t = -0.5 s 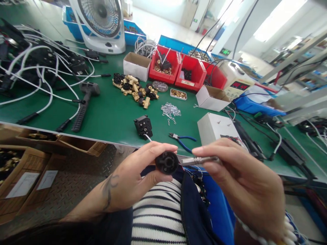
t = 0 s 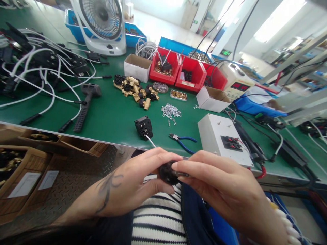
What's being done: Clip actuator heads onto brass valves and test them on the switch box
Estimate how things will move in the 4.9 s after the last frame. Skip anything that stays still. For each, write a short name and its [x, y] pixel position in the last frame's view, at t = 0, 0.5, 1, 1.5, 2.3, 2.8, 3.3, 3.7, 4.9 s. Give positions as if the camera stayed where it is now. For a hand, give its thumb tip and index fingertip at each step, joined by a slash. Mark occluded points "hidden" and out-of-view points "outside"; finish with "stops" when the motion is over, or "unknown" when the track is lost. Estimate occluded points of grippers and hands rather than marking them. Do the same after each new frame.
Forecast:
black actuator head with white cable: [144, 127] [144, 127] [144, 127] [144, 127] [144, 127] [144, 127] [146, 125] [162, 131] [178, 137]
brass valve with black collar: [168, 173] [171, 156] [160, 146] [167, 156] [158, 145] [166, 148] [170, 153] [169, 163] [184, 165]
L-shaped metal socket wrench: [181, 174] [189, 164] [215, 177] [185, 173] [218, 151] [192, 125] stops
left hand: [169, 181]/[184, 162] [172, 158]/[180, 142] [170, 154]/[166, 133] [171, 159]/[178, 143] [170, 155]/[168, 130] [179, 160]/[177, 136] [155, 126]/[148, 121] [147, 120]/[160, 116] [183, 175]/[172, 129]
right hand: [185, 172]/[174, 172] [181, 162]/[177, 153] [197, 185]/[200, 164] [182, 175]/[176, 161] [207, 149]/[204, 134] [182, 159]/[169, 132] [179, 155]/[169, 147] [178, 163]/[170, 149] unknown

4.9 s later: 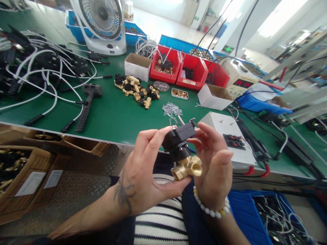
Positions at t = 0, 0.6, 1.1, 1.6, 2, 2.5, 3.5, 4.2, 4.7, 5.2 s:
black actuator head with white cable: [179, 135] [189, 139] [178, 135] [190, 140] [196, 145] [176, 135] [140, 121] [143, 125] stops
brass valve with black collar: [185, 164] [195, 173] [187, 165] [198, 175] [203, 182] [187, 164] [178, 172] [180, 182] [150, 135] [149, 143]
L-shaped metal socket wrench: [194, 123] [194, 123] [194, 123] [194, 123] [194, 123] [194, 123] [194, 123] [194, 123] [193, 118] [192, 113]
left hand: [184, 174]/[173, 127] [197, 183]/[184, 133] [189, 173]/[169, 130] [197, 179]/[177, 133] [203, 187]/[181, 137] [183, 170]/[166, 127] [113, 104]/[141, 106] [143, 118]/[136, 112] [155, 138]/[156, 132] [159, 148]/[153, 131]

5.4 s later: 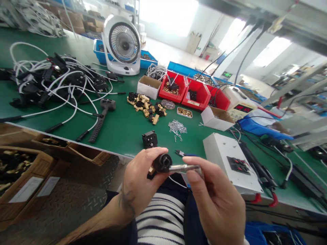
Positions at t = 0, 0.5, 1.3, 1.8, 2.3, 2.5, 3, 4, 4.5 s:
black actuator head with white cable: [150, 140] [150, 140] [150, 140] [150, 140] [150, 140] [150, 140] [150, 140] [154, 142] [162, 144]
brass valve with black collar: [161, 164] [163, 166] [165, 169] [134, 119] stops
brass valve with black collar: [154, 119] [154, 119] [154, 119] [154, 119] [156, 121] [161, 119] [193, 174] [191, 178] [191, 179]
L-shaped metal socket wrench: [185, 168] [180, 170] [206, 174] [202, 144] [197, 145] stops
left hand: [174, 165]/[166, 151] [171, 167]/[167, 155] [172, 181]/[176, 162] [142, 118]/[136, 115] [157, 123]/[155, 119] [169, 124]/[160, 119] [198, 195]/[188, 162] [159, 141]/[150, 138] [156, 135]/[163, 137]
right hand: [189, 167]/[183, 159] [173, 170]/[169, 163] [204, 183]/[204, 163] [201, 146]/[200, 140] [195, 146]/[195, 142] [189, 154]/[188, 142] [198, 183]/[184, 167] [190, 179]/[189, 167] [191, 179]/[189, 168]

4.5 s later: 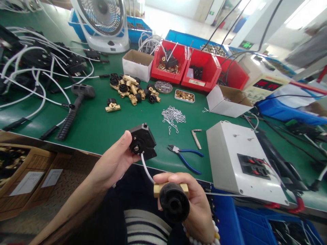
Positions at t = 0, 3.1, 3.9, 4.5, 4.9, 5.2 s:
black actuator head with white cable: [142, 141] [167, 164] [181, 161] [179, 159] [169, 156] [156, 146]
brass valve with black collar: [173, 199] [176, 196] [186, 198] [185, 191] [175, 185] [162, 166]
left hand: [132, 128]/[146, 130] [162, 169]/[174, 140] [177, 193]/[170, 149] [178, 190]/[169, 150] [166, 183]/[165, 149] [159, 167]/[153, 142]
right hand: [175, 196]/[171, 180] [191, 198]/[174, 171] [230, 174]/[191, 146] [222, 154]/[191, 141] [234, 130]/[239, 130] [221, 126]/[221, 124]

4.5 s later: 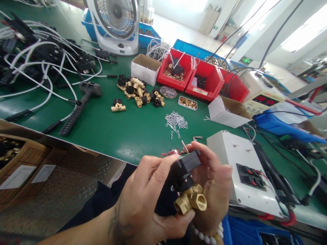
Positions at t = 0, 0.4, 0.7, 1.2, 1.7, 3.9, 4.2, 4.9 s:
black actuator head with white cable: [185, 165] [174, 161] [160, 150] [160, 148] [158, 148] [161, 150] stops
brass valve with black collar: [190, 197] [179, 190] [164, 170] [163, 166] [161, 166] [162, 168] stops
blue-handled cutting pliers: [183, 160] [183, 160] [183, 160] [183, 160] [183, 160] [224, 160] [239, 158] [308, 171]
small metal retaining clip: hidden hidden hidden hidden [179, 131] [162, 156] [162, 156] [164, 158]
left hand: [181, 196]/[176, 156] [169, 187]/[171, 153] [161, 171]/[157, 145] [160, 169]/[158, 144] [158, 169]/[152, 140] [160, 172]/[161, 144] [160, 172]/[161, 143] [161, 173]/[164, 144]
right hand: [227, 163]/[196, 148] [234, 141]/[238, 140] [222, 135]/[222, 133] [174, 135]/[176, 134] [181, 131]/[181, 134] [210, 159]/[206, 148] [210, 159]/[207, 150] [222, 153]/[224, 147]

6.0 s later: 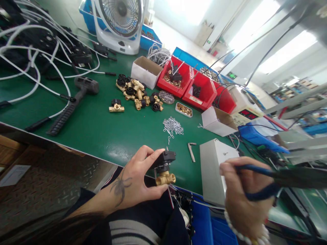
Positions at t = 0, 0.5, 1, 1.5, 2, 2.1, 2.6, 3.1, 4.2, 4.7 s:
blue-handled cutting pliers: [276, 180] [186, 175] [237, 182] [227, 179] [187, 175] [215, 174] [242, 180] [188, 176] [184, 187] [260, 190]
left hand: [162, 180]/[166, 151] [162, 181]/[165, 151] [164, 181]/[167, 151] [165, 180]/[167, 151] [167, 180]/[169, 152] [167, 180]/[169, 151] [167, 179]/[169, 152] [167, 179]/[170, 152] [166, 182]/[165, 172] [166, 181]/[163, 171]
right hand: [218, 164]/[219, 162] [198, 175]/[192, 173] [214, 167]/[211, 165] [211, 168]/[207, 168] [203, 172]/[194, 172] [211, 167]/[205, 164] [215, 168]/[212, 164] [203, 175]/[195, 174] [183, 181]/[177, 172] [222, 177]/[222, 174]

